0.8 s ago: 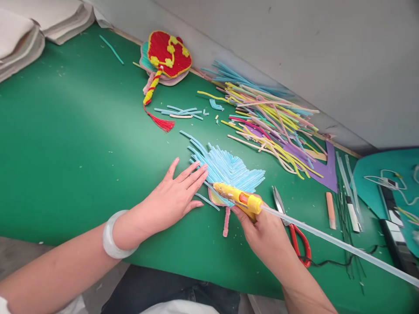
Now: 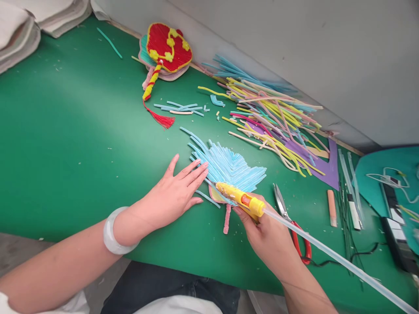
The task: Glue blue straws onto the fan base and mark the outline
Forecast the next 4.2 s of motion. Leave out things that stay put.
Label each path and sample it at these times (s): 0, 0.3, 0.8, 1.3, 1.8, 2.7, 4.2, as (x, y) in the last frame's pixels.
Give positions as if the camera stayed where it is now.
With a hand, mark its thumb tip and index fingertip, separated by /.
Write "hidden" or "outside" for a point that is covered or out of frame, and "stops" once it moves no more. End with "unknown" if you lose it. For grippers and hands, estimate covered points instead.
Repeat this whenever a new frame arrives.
yellow hot glue gun: (244, 201) (244, 202) (248, 206) (252, 210) (255, 216) (261, 221) (261, 224)
right hand: (238, 207)/(237, 201) (238, 207)/(235, 201) (242, 212)/(240, 204) (245, 216)/(243, 208) (247, 222)/(247, 213) (254, 227)/(253, 219) (254, 230)/(252, 220)

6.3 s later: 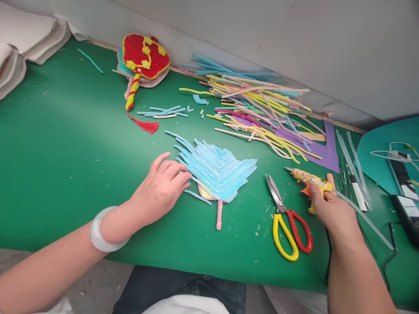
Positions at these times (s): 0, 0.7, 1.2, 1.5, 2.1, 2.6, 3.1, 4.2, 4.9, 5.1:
left hand: (185, 181)/(191, 180) (186, 175)/(194, 179) (188, 173)/(194, 178) (190, 173)/(195, 178) (190, 173)/(195, 179) (190, 173)/(196, 179) (190, 171)/(196, 178) (196, 175)/(204, 174) (195, 174)/(204, 177) (193, 174)/(207, 181)

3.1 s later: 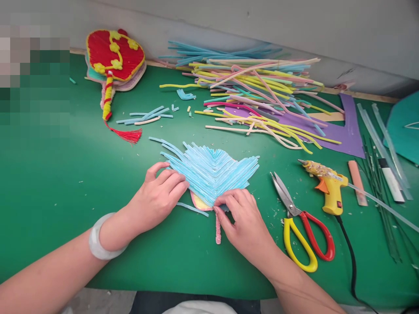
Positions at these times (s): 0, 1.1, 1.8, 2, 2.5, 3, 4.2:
left hand: (177, 184)/(186, 189) (186, 187)/(194, 185) (184, 186)/(196, 187) (183, 186)/(199, 191) (186, 186)/(200, 191) (183, 186)/(202, 187) (193, 223)/(197, 221)
right hand: (219, 206)/(215, 209) (218, 206)/(216, 208) (218, 206)/(208, 201) (217, 206)/(208, 201) (217, 206)/(208, 201) (218, 206)/(209, 200) (212, 225)/(204, 223)

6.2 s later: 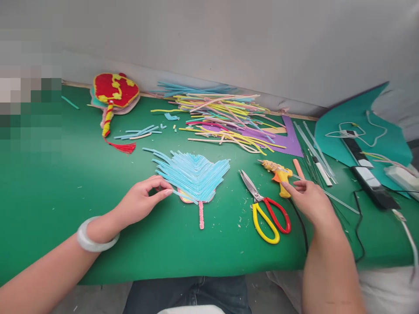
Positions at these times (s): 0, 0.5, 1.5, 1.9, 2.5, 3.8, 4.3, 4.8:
yellow hot glue gun: (281, 174) (297, 169) (209, 205) (202, 207) (204, 210) (213, 219) (216, 220) (220, 222)
short blue pipe cleaner: (182, 195) (183, 197) (176, 210) (175, 210) (175, 210) (176, 209) stops
left hand: (174, 190)/(171, 194) (173, 191)/(172, 196) (166, 199)/(165, 204) stops
right hand: (280, 182)/(290, 186) (282, 181)/(286, 179) (202, 216)/(203, 221) (195, 218)/(200, 225) (197, 220)/(202, 224) (206, 227)/(216, 232) (209, 228)/(222, 237) (213, 230)/(227, 239)

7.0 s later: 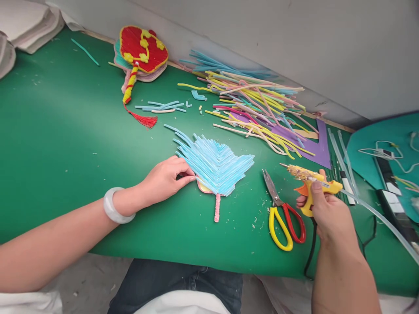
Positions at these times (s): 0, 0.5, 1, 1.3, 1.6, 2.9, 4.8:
yellow hot glue gun: (314, 182) (293, 184) (267, 186) (251, 187) (234, 190) (230, 196) (317, 176)

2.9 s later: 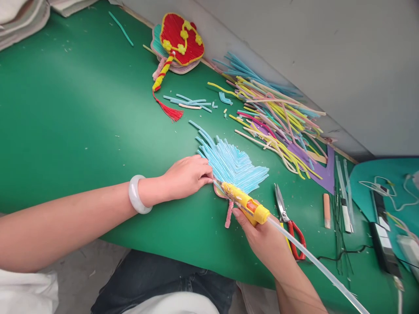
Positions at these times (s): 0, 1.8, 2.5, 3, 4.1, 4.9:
yellow hot glue gun: (247, 204) (327, 199) stops
right hand: (234, 208)/(229, 212) (340, 196)/(317, 208) (314, 194)/(311, 202) (237, 200)/(236, 200) (235, 196)/(229, 198) (236, 195)/(230, 197)

